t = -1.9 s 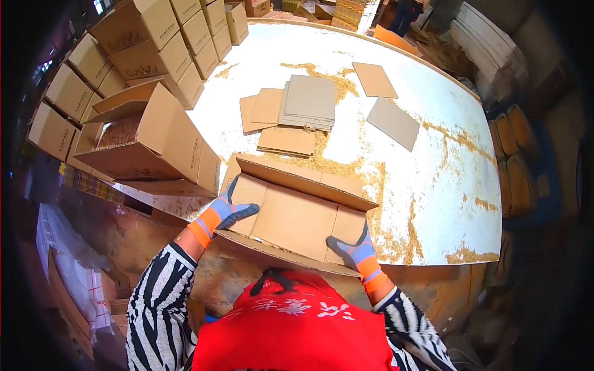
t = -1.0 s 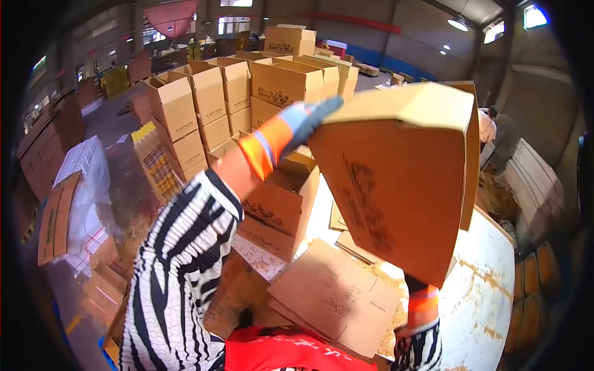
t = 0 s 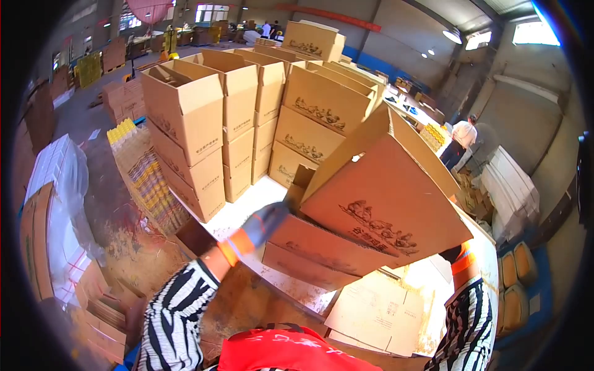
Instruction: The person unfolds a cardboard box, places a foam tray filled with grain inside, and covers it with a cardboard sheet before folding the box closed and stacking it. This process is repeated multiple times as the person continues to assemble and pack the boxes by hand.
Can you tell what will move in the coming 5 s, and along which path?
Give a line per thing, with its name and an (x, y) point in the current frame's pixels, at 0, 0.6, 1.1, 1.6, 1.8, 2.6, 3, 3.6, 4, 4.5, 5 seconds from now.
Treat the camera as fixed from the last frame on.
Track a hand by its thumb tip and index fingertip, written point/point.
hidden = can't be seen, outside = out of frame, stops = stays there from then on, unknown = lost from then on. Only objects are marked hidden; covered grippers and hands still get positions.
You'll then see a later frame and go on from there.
open printed cardboard box: (385, 195) (357, 188) (360, 183) (337, 162) (320, 135) (320, 124) stops
stack of two printed cardboard boxes: (306, 246) (306, 246) (306, 246) (310, 230) (296, 199) (288, 192) (295, 187) stops
stack of small cardboard sheets: (390, 244) (390, 244) (390, 244) (390, 244) (390, 244) (390, 244) (390, 244) (398, 244) (403, 237) (407, 256) (392, 259)
grey cardboard sheet: (444, 263) (444, 263) (444, 263) (444, 263) (444, 263) (444, 263) (444, 263) (444, 263) (444, 263) (434, 270) (436, 229)
left hand: (288, 223)/(289, 201) (293, 231)/(274, 199) (288, 234)/(265, 212) (270, 220)/(254, 219) (268, 180)/(252, 185) (248, 180)/(247, 180) (351, 232)/(345, 234) (376, 251)/(372, 246) (395, 243)/(390, 243) (404, 266)/(396, 265) (390, 273)/(384, 270)
right hand: (428, 232)/(426, 221) (395, 245)/(388, 236) (437, 217)/(431, 207) (327, 260)/(339, 236) (326, 218)/(330, 211) (339, 242)/(347, 239) (414, 258)/(422, 263) (409, 254)/(411, 252) (437, 252)/(447, 251) (443, 275)/(451, 272) (438, 239)/(445, 241)

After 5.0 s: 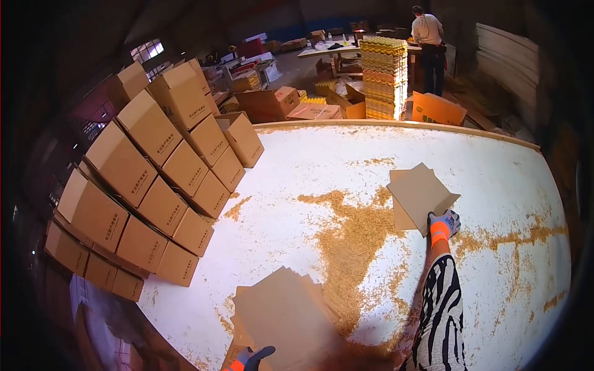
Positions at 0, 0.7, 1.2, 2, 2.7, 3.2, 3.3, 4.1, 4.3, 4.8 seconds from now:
stack of small cardboard sheets: (283, 320) (289, 321) (291, 317) (308, 305) (282, 310) (214, 369) outside outside stops
grey cardboard sheet: (422, 195) (427, 193) (385, 212) (358, 271) (375, 270) (214, 361) outside hidden hidden hidden
brown cardboard sheet: (404, 206) (404, 206) (392, 219) (364, 279) (337, 327) hidden hidden hidden hidden hidden
left hand: (270, 348)/(275, 337) (267, 363)/(277, 351) (273, 354)/(272, 341) (287, 336)/(288, 324) (262, 349)/(272, 339) outside outside outside outside outside
right hand: (430, 216)/(448, 210) (438, 214)/(444, 212) (399, 232)/(416, 225) (376, 293)/(389, 280) (410, 309)/(420, 287) outside/(236, 365) outside outside outside outside

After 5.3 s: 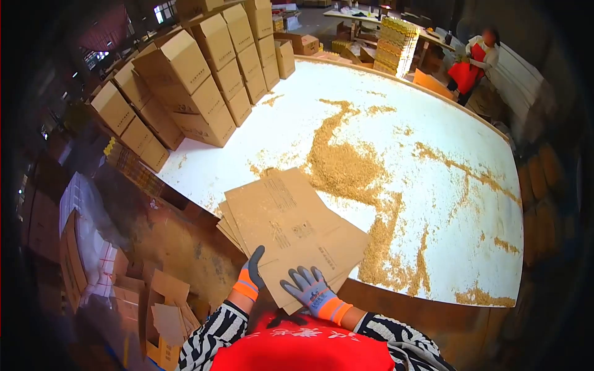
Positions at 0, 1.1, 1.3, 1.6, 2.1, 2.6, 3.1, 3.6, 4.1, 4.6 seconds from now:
stack of flattened cardboard boxes: (274, 232) (262, 207) (245, 184) (267, 173) (176, 211) (212, 203) (249, 195) (286, 236) (314, 217) (346, 191)
single flattened cardboard box: (334, 243) (362, 164) (369, 181) (361, 181) (243, 164) (460, 212) (411, 260) (491, 192) (329, 124) (480, 158)
left hand: (258, 249)/(272, 248) (238, 201)/(228, 189) (226, 183)/(219, 168) (250, 184)/(243, 164) (155, 219)/(148, 203) (183, 204)/(183, 186) (227, 175)/(233, 162) (264, 232)/(261, 214) (286, 229)/(277, 226) (331, 187)/(323, 190)
right hand: (299, 310)/(284, 281) (433, 210)/(429, 197) (415, 216)/(419, 206) (365, 243)/(374, 237) (259, 194)/(257, 178) (430, 258)/(443, 241) (405, 321)/(415, 303) (479, 244)/(486, 226) (335, 151)/(333, 139) (476, 195)/(485, 183)

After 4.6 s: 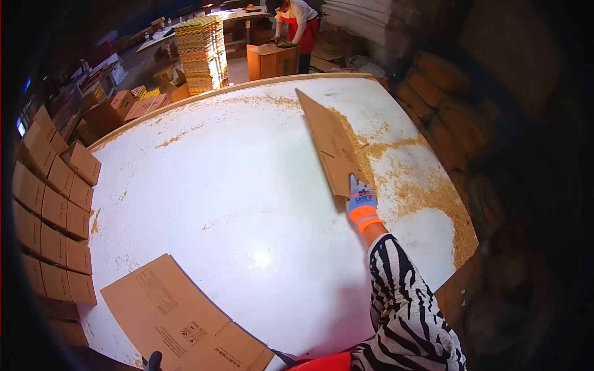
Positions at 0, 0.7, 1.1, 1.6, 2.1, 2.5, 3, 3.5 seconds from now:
stack of flattened cardboard boxes: (181, 325) (292, 315) (348, 306) (328, 311) (318, 333) (307, 333) (338, 293) outside
single flattened cardboard box: (331, 147) (416, 247) (474, 216) (471, 197) (320, 327) (305, 329) outside outside
left hand: (157, 355)/(159, 350) (270, 343)/(263, 329) (330, 333)/(323, 316) (303, 341)/(297, 331) (309, 347)/(294, 344) (311, 359)/(285, 354) (317, 348)/(284, 350) outside
right hand: (349, 200)/(354, 175) (443, 279)/(440, 266) (475, 276)/(483, 253) (470, 256)/(472, 241) (372, 334)/(357, 318) (352, 310)/(342, 292) (355, 281)/(343, 260) outside

